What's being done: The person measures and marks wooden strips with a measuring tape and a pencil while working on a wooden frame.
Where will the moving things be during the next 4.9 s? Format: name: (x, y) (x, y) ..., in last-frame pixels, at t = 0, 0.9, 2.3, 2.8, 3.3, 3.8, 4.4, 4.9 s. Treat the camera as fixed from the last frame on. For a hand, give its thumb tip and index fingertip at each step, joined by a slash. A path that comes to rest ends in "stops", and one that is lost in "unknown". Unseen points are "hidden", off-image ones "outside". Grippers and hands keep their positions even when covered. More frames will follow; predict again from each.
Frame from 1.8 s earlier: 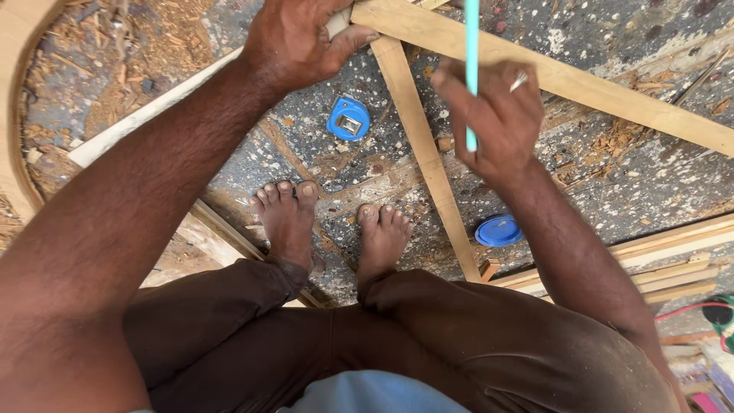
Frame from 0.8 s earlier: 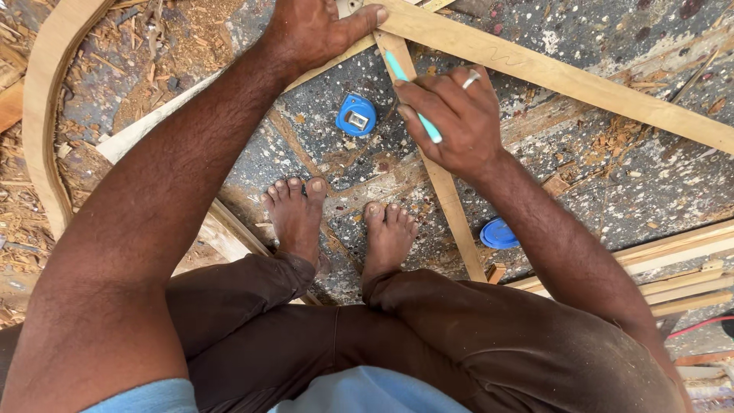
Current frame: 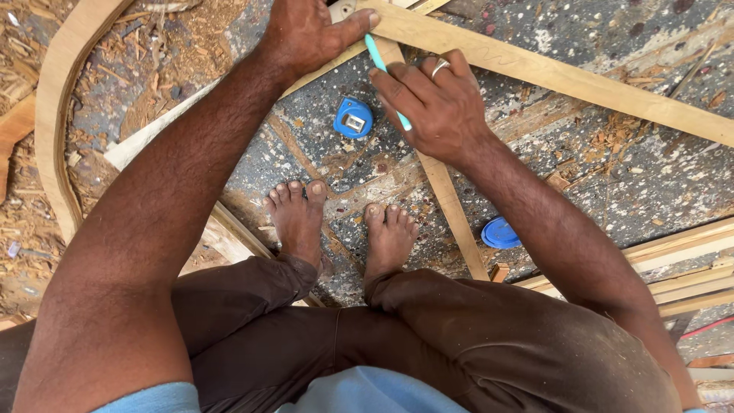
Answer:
turquoise pencil: (388, 81) (397, 84) (632, 47) (630, 46) (637, 58) (400, 87) (392, 74) (390, 76)
left hand: (371, 21)/(350, 10) (373, 23)/(364, 2) (368, 7)/outside (369, 7)/outside (366, 8)/outside stops
right hand: (387, 98)/(381, 74) (392, 88)/(391, 70) (592, 96)/(606, 64) (588, 97)/(602, 66) (586, 91)/(608, 50) (394, 101)/(390, 79) (387, 86)/(387, 64) (387, 89)/(386, 68)

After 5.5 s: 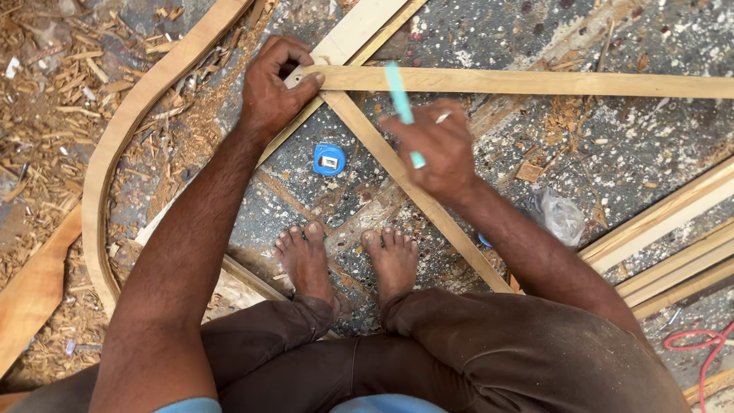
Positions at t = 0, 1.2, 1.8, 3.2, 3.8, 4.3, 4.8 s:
turquoise pencil: (405, 115) (541, 90) (541, 93) (602, 52) stops
long straight wooden strip: (518, 83) (534, 115) (535, 119) (555, 85) (555, 87) stops
left hand: (319, 76)/(311, 67) (297, 48)/(301, 54) (311, 52)/(307, 59) (342, 98)/(337, 64) stops
right hand: (399, 130)/(389, 124) (521, 129)/(528, 106) (516, 135)/(523, 104) (578, 101)/(581, 81) (578, 106)/(581, 84) (580, 112)/(582, 87) (580, 115)/(582, 89)

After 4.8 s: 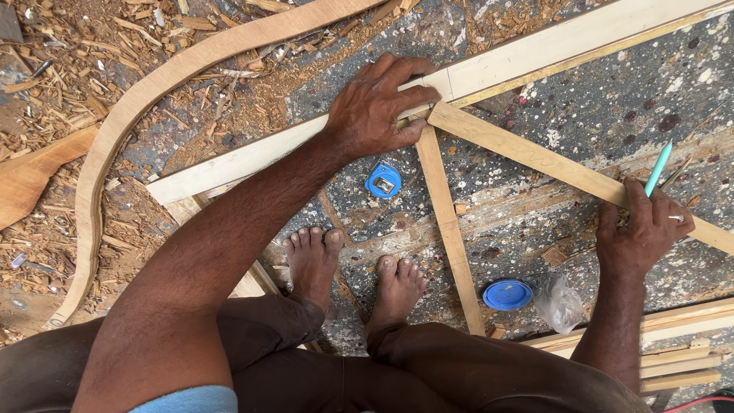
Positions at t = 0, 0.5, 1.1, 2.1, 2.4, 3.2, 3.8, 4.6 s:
turquoise pencil: (656, 176) (657, 176) (657, 174) (661, 174) (661, 177) (660, 176) (662, 174) (548, 162)
right hand: (612, 216)/(626, 196) (613, 216)/(627, 195) (612, 212)/(627, 194) (613, 212)/(630, 193) (617, 215)/(629, 195) (620, 210)/(628, 194) (607, 210)/(631, 192) (540, 158)/(543, 147)

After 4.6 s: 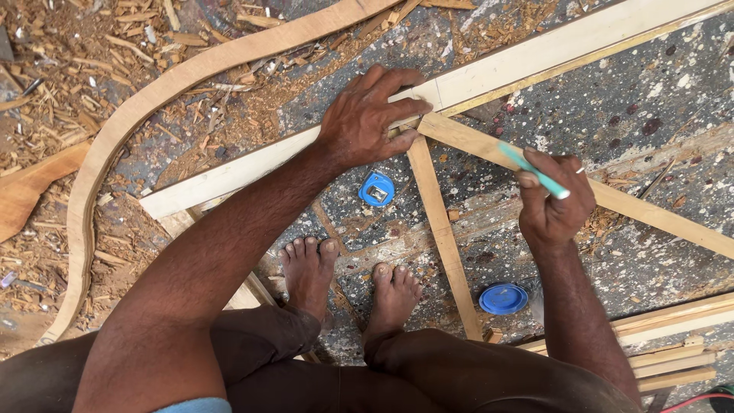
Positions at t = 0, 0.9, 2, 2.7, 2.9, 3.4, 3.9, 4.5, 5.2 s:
turquoise pencil: (533, 170) (491, 138) (490, 142) (490, 141) (489, 141) (488, 142) (497, 168) (461, 161) (464, 159)
right hand: (526, 166)/(529, 155) (467, 152)/(471, 129) (466, 149)/(468, 132) (463, 150)/(469, 132) (462, 150)/(468, 132) (463, 149)/(467, 134) (483, 162)/(478, 148) (444, 151)/(444, 135) (449, 147)/(448, 132)

